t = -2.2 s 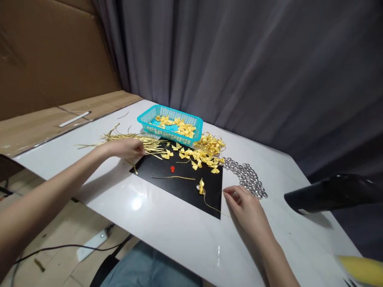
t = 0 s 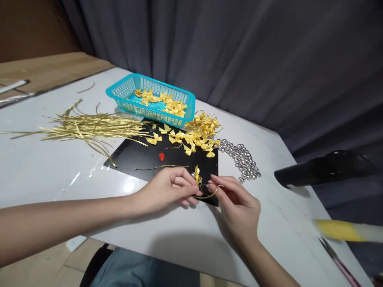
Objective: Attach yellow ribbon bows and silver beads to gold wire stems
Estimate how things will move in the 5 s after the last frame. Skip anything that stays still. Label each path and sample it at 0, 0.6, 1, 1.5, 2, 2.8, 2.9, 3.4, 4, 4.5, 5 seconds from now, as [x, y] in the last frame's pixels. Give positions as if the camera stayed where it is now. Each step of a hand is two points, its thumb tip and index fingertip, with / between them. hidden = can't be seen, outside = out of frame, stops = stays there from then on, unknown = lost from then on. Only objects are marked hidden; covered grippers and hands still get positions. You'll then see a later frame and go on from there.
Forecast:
gold wire stem: [207, 196] [207, 196] [206, 197] [204, 200] [204, 199] [205, 198] [205, 198] [206, 200] [204, 201] [201, 211] [204, 199]
left hand: [204, 187]/[196, 190] [200, 197]/[200, 197] [200, 195]/[200, 202] [200, 194]/[197, 202] [199, 195]/[197, 201] [202, 192]/[199, 200] [202, 192]/[198, 200] [203, 193]/[199, 201] [196, 194]/[193, 203] [194, 196]/[192, 206] [194, 175]/[199, 166]
right hand: [213, 185]/[211, 177] [207, 183]/[210, 179] [205, 186]/[207, 182] [200, 188]/[198, 188] [200, 187]/[199, 186] [200, 185]/[200, 185] [200, 185]/[200, 185] [199, 184]/[200, 186] [199, 188]/[198, 188] [197, 193]/[197, 196] [206, 188]/[206, 192]

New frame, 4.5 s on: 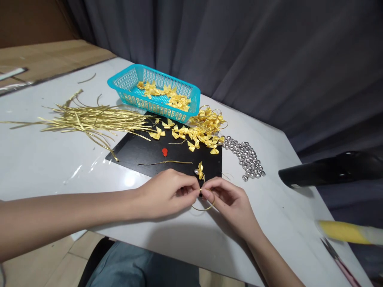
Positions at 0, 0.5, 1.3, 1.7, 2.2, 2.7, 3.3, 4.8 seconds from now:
yellow ribbon bow with silver bead and thread: [200, 171] [200, 171] [200, 188] [197, 190] [201, 205] [204, 201] [206, 196] [200, 188]
gold wire stem: [205, 209] [209, 196] [199, 205] [201, 214] [207, 231] [214, 229] [219, 216] [201, 200]
left hand: [198, 194]/[196, 203] [198, 172]/[203, 162] [196, 185]/[193, 185] [195, 176]/[199, 174] [208, 201]/[203, 198] [200, 199]/[195, 196] [203, 194]/[200, 196] [206, 187]/[203, 187]
right hand: [201, 190]/[201, 193] [211, 185]/[211, 190] [199, 194]/[199, 197] [199, 199]/[201, 202] [205, 207]/[205, 212] [213, 204]/[212, 208] [217, 194]/[217, 196] [208, 189]/[208, 188]

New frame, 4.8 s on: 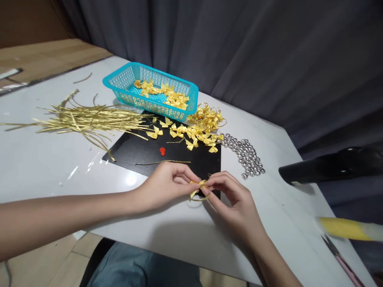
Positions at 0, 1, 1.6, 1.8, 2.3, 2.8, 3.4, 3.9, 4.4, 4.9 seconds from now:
yellow ribbon bow with silver bead and thread: [198, 187] [195, 181] [197, 184] [199, 185] [200, 180] [201, 166] [199, 157] [195, 151] [186, 143] [178, 129]
gold wire stem: [199, 199] [197, 198] [197, 202] [198, 206] [199, 200] [200, 187] [190, 175] [188, 168] [178, 149] [170, 133]
left hand: [204, 186]/[201, 186] [194, 184]/[188, 180] [195, 186]/[190, 184] [196, 188]/[191, 186] [195, 184]/[190, 182] [199, 169]/[187, 167] [198, 159]/[181, 157] [194, 151]/[177, 150] [188, 140]/[170, 141] [180, 129]/[164, 131]
right hand: [206, 188]/[206, 187] [297, 165]/[301, 160] [283, 172]/[293, 169] [230, 184]/[236, 180] [234, 180]/[232, 170] [193, 210]/[190, 184] [184, 211]/[186, 173] [189, 203]/[183, 197] [252, 168]/[254, 163] [215, 210]/[213, 214]

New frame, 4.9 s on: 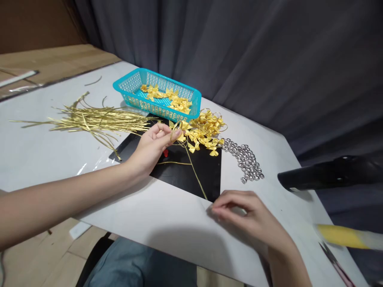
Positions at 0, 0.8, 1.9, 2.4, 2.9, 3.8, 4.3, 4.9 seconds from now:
yellow ribbon bow with silver bead and thread: [183, 132] [183, 134] [197, 168] [198, 172] [201, 175] [195, 162] [196, 161] [203, 171]
gold wire stem: [175, 136] hidden [199, 186] [200, 188] [202, 196] [197, 177] [197, 177] [196, 171]
left hand: [184, 132]/[169, 133] [186, 134]/[171, 134] [193, 172]/[191, 172] [194, 176]/[193, 177] [193, 180]/[194, 182] [193, 165]/[188, 166] [196, 164]/[188, 165] [206, 170]/[193, 168]

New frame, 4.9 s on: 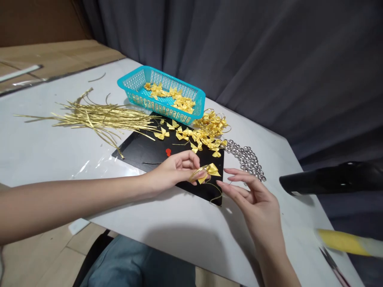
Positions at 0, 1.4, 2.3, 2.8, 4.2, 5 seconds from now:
yellow ribbon bow with silver bead and thread: [208, 172] [209, 181] stops
gold wire stem: [200, 172] [203, 181] [203, 182] [203, 182] [202, 179] [201, 178]
left hand: [210, 171]/[196, 169] [210, 181]/[208, 176] [211, 182]/[210, 178] [211, 182]/[211, 178] [210, 182]/[208, 176] [210, 180]/[203, 174]
right hand: [225, 185]/[232, 180] [216, 187]/[213, 186] [215, 188]/[212, 188] [215, 186]/[212, 189] [212, 185]/[211, 188] [211, 186]/[213, 186]

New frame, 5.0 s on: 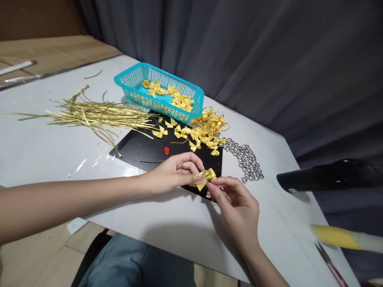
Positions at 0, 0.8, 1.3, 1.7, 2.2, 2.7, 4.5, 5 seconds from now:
yellow ribbon bow with silver bead and thread: [206, 178] [205, 177] [202, 183] [200, 185] [192, 186] [195, 188] [194, 186] [207, 182]
gold wire stem: [199, 176] hidden hidden [194, 206] [194, 204] [196, 202] [196, 203] [208, 177]
left hand: [208, 178]/[201, 172] [208, 176]/[193, 169] [206, 183]/[194, 175] [197, 187]/[194, 186] [192, 187]/[192, 184] [189, 189]/[192, 186] [188, 189]/[189, 185] [205, 183]/[192, 175]
right hand: [210, 184]/[211, 184] [209, 184]/[212, 180] [207, 185]/[213, 189] [207, 186]/[204, 184] [198, 185]/[195, 188] [211, 180]/[209, 181] unknown

